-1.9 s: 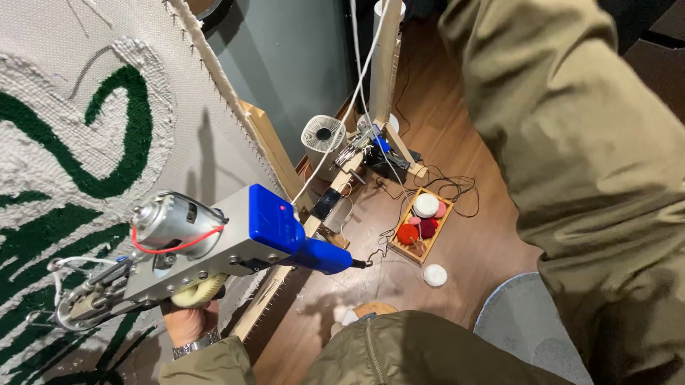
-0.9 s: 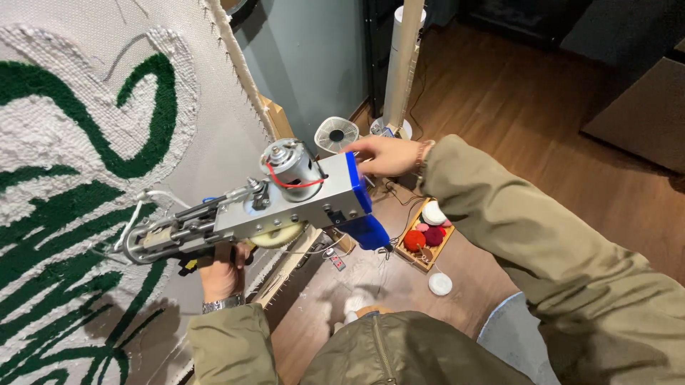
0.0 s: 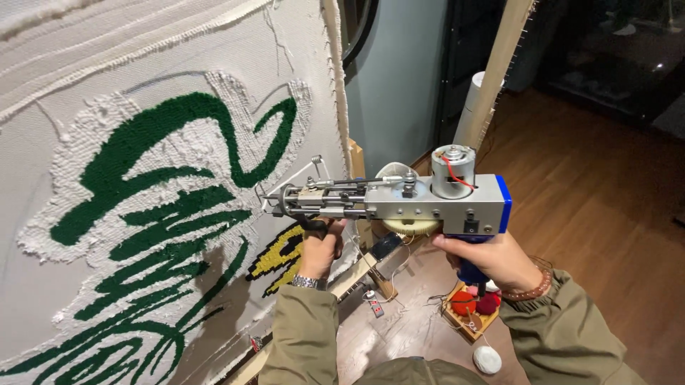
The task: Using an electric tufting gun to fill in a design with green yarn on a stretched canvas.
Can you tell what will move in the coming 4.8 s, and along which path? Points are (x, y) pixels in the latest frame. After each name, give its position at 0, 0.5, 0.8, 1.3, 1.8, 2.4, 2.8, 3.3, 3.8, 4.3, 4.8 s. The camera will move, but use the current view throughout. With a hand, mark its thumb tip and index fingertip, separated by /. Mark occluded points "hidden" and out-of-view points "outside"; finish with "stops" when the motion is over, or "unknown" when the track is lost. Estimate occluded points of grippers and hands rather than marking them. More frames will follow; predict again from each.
silver and blue electric tufting gun: (398, 205) (402, 198) (403, 185) (387, 170) (374, 162) (344, 178) (346, 174) (354, 163) (368, 160) (405, 164) (395, 166)
white yarn strand: (304, 169) (351, 236) (350, 222) (354, 207) (341, 202) (301, 115) (304, 111) (313, 99) (364, 212) (356, 206) (355, 209)
left hand: (342, 224)/(341, 231) (347, 213)/(346, 213) (343, 183)/(332, 184) (331, 167)/(326, 165) (321, 164)/(315, 163) (306, 170)/(299, 169) (306, 165)/(299, 166) (314, 150)/(316, 147) (322, 148)/(315, 153) (343, 159)/(337, 157) (346, 170)/(346, 172)
right hand: (436, 241)/(448, 257) (438, 241)/(436, 241) (419, 225)/(429, 240) (401, 211)/(407, 213) (382, 202)/(391, 207) (348, 223)/(358, 192) (344, 216)/(360, 188) (347, 205)/(371, 181) (371, 208)/(388, 193) (415, 215)/(430, 213) (409, 220)/(417, 218)

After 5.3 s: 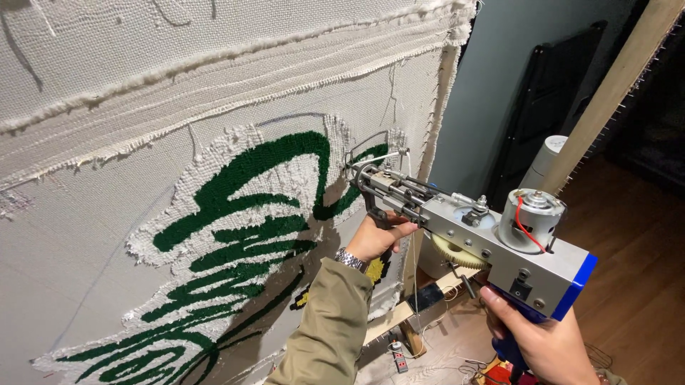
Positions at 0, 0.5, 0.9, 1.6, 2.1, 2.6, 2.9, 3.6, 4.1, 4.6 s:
silver and blue electric tufting gun: (469, 233) (446, 220) (430, 216) (434, 218) (439, 212) (454, 213) (480, 227) (478, 229) (465, 223) (431, 223)
white yarn strand: (415, 265) (409, 260) (403, 253) (405, 260) (431, 280) (429, 266) (429, 261) (429, 264) (424, 260) (426, 268)
left hand: (415, 226)/(408, 227) (402, 215)/(390, 219) (391, 203)/(377, 221) (396, 203)/(379, 226) (394, 196)/(376, 221) (401, 200)/(392, 208) (414, 212)/(403, 213) (424, 224)/(408, 228) (420, 219)/(411, 233) (390, 208)/(387, 217)
right hand: (487, 292)/(494, 300) (458, 276)/(469, 292) (440, 270)/(461, 244) (441, 270)/(458, 251) (443, 262)/(453, 267) (456, 264)/(467, 263) (490, 285)/(504, 285) (495, 293)/(505, 292) (480, 277)/(488, 280) (450, 283)/(470, 248)

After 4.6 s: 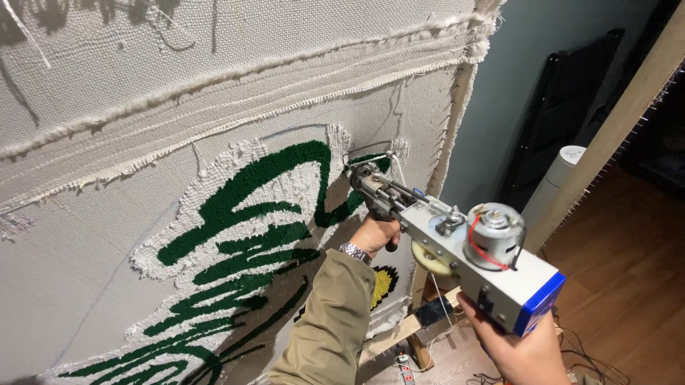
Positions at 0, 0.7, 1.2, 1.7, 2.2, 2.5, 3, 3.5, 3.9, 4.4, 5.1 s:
silver and blue electric tufting gun: (443, 242) (445, 235) (458, 232) (514, 251) (499, 251) (486, 244) (471, 235) (460, 230) (443, 238) (452, 234) (511, 254)
white yarn strand: (437, 287) (429, 288) (426, 279) (444, 280) (447, 284) (439, 280) (431, 273) (427, 268) (432, 289) (425, 266) (452, 280)
left hand: (400, 222)/(396, 232) (402, 216)/(403, 212) (410, 212)/(413, 204) (439, 227)/(430, 234) (437, 240)/(417, 240) (431, 239)/(427, 239) (427, 232)/(417, 234) (416, 224)/(412, 230) (399, 220)/(392, 239) (404, 211)/(391, 230) (442, 235)/(427, 238)
right hand: (464, 310)/(485, 271) (456, 295)/(477, 269) (472, 292)/(488, 283) (529, 317)/(543, 314) (519, 320)/(533, 318) (507, 309)/(519, 306) (492, 296)/(502, 303) (473, 290)/(481, 297) (454, 301)/(475, 277) (465, 294)/(478, 277) (526, 320)/(542, 323)

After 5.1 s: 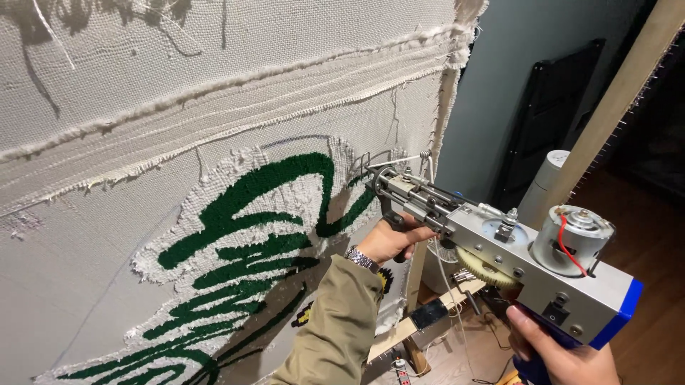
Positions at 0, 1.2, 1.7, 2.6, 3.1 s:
silver and blue electric tufting gun: (497, 248) (463, 235) (445, 228) (473, 235) (515, 251)
white yarn strand: (443, 276) (431, 274) (427, 275) (430, 268) (456, 281)
left hand: (432, 233)/(418, 236) (419, 232)/(418, 234) (404, 219)/(387, 231) (416, 223)/(400, 227) (435, 234)/(427, 238)
right hand: (512, 310)/(527, 312) (481, 292)/(491, 304) (457, 283)/(470, 266) (486, 298)/(495, 298) (529, 313)/(538, 311)

